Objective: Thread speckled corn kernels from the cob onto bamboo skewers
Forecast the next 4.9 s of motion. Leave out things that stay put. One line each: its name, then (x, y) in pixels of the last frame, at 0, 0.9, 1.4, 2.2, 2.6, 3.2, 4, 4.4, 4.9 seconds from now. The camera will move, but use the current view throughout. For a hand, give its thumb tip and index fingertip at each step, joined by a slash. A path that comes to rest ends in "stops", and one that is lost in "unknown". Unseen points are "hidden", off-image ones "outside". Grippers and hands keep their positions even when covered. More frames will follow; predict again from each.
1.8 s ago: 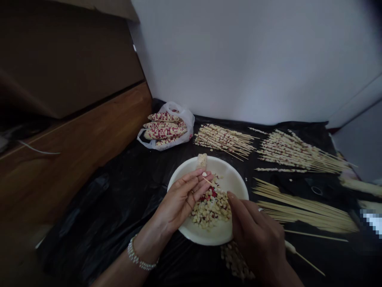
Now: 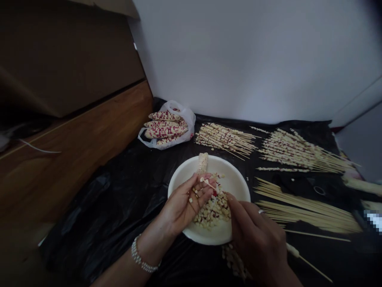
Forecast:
bamboo skewer with corn kernels: (223, 195) (226, 196) (230, 195) (219, 202) (216, 204) (216, 204) (215, 205) (214, 206) (222, 196)
left hand: (198, 175)/(207, 174) (207, 180)/(209, 176) (198, 194)/(207, 168) (186, 166)/(203, 164) (184, 166)/(202, 163) (186, 167)/(202, 163) (189, 168)/(206, 170) (191, 170)/(211, 173) (193, 171)/(205, 172)
right hand: (236, 210)/(228, 196) (238, 210)/(230, 196) (240, 209)/(234, 194) (233, 213)/(223, 199) (231, 216)/(219, 202) (232, 216)/(219, 202) (231, 218)/(218, 203) (231, 221)/(218, 206) (236, 213)/(227, 200)

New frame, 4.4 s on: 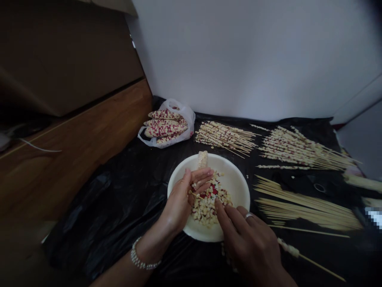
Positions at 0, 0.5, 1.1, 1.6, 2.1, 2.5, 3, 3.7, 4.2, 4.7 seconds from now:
bamboo skewer with corn kernels: (214, 203) (222, 194) (224, 194) (225, 195) (224, 194) (224, 194) (235, 188) (230, 187) stops
small handful of corn kernels: (194, 187) (194, 186) (198, 177) (200, 177) hidden hidden hidden hidden hidden hidden
handful of corn kernels: hidden hidden hidden hidden hidden hidden hidden hidden (211, 200) (191, 194)
left hand: (191, 168)/(210, 171) (193, 169)/(204, 170) (199, 174)/(200, 170) (201, 176)/(203, 171) (203, 179)/(204, 174) (207, 181)/(208, 180) (222, 196)/(229, 184) (241, 253)/(230, 229) (217, 193)/(215, 209) (200, 181)/(207, 174)
right hand: (230, 218)/(217, 203) (235, 211)/(227, 198) (235, 208)/(229, 195) (236, 207)/(229, 195) (235, 210)/(229, 197) (235, 212)/(230, 197) (242, 203)/(238, 190) (239, 200)/(233, 186) (240, 198)/(234, 187) (238, 201)/(233, 189)

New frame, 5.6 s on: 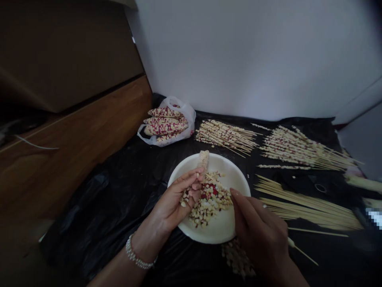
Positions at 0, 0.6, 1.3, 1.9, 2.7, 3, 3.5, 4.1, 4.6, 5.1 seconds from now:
left hand: (197, 180)/(200, 170) (199, 180)/(201, 171) (197, 180)/(198, 171) (202, 183)/(201, 176) (196, 176)/(206, 172) (200, 184)/(209, 173) (198, 180)/(207, 173) (201, 183)/(204, 171) (198, 181)/(200, 171) (197, 180)/(199, 172)

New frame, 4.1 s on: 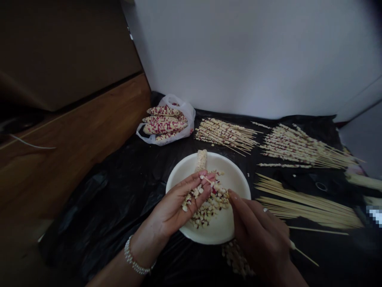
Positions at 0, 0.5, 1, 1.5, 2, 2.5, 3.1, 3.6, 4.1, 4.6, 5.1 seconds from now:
bamboo skewer with corn kernels: (226, 193) (225, 193) (224, 193) (223, 194) (223, 194) (222, 196) (228, 200) (223, 220) (222, 220) (224, 214) (229, 205)
handful of corn kernels: (192, 197) (190, 197) (189, 197) (190, 199) (191, 201) (193, 204) (174, 188) (173, 190) (172, 189) (185, 198) (191, 204)
left hand: (201, 182)/(204, 171) (198, 180)/(200, 170) (197, 179)/(199, 172) (200, 182)/(199, 174) (201, 181)/(203, 174) (208, 186)/(209, 181) (176, 164)/(180, 159) (173, 163)/(177, 158) (172, 163)/(176, 158) (190, 171)/(194, 170) (196, 175)/(202, 171)
right hand: (237, 208)/(232, 195) (236, 207)/(229, 194) (235, 209)/(229, 195) (236, 211)/(229, 197) (235, 213)/(229, 197) (234, 212)/(227, 199) (232, 212)/(236, 192) (244, 241)/(240, 255) (237, 238)/(244, 265) (228, 227)/(238, 252) (237, 216)/(244, 235)

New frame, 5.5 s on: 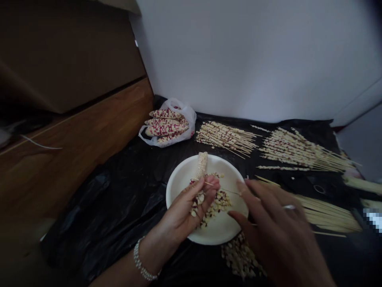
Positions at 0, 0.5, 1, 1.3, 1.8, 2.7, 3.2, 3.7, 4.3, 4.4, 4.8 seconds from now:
bamboo skewer with corn kernels: (239, 195) (224, 202) (213, 205) (229, 198) (225, 196) (226, 196) (225, 196) (223, 197) (226, 195) stops
handful of corn kernels: (198, 203) (203, 204) (208, 209) (203, 204) (196, 201) (195, 198) (196, 199) (200, 206) (197, 197) (196, 197) (195, 194)
left hand: (204, 182)/(209, 178) (198, 179)/(219, 179) (210, 192)/(223, 190) (209, 189)/(216, 184) (203, 183)/(207, 178) (201, 181)/(205, 176) (203, 182)/(206, 177) (211, 189)/(216, 187) (203, 190)/(209, 176) (203, 187)/(209, 177) (199, 182)/(208, 176)
right hand: (244, 212)/(240, 187) (237, 219)/(222, 199) (229, 216)/(213, 198) (241, 209)/(229, 188) (243, 210)/(230, 196) (240, 211)/(230, 195) (241, 212)/(230, 195) (237, 212)/(226, 196) (240, 213)/(229, 195) stops

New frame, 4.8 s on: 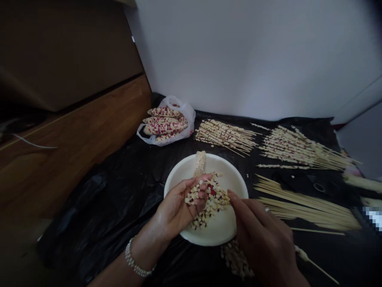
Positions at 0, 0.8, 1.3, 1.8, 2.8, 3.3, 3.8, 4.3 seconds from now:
handful of corn kernels: (195, 194) (194, 194) (193, 198) (193, 198) (194, 199) (195, 201) (200, 210) (195, 197)
left hand: (198, 181)/(208, 175) (198, 178)/(209, 177) (202, 183)/(205, 173) (202, 182)/(207, 175) (205, 182)/(207, 176) (206, 184)/(209, 181) (213, 191)/(217, 190) (202, 182)/(207, 178)

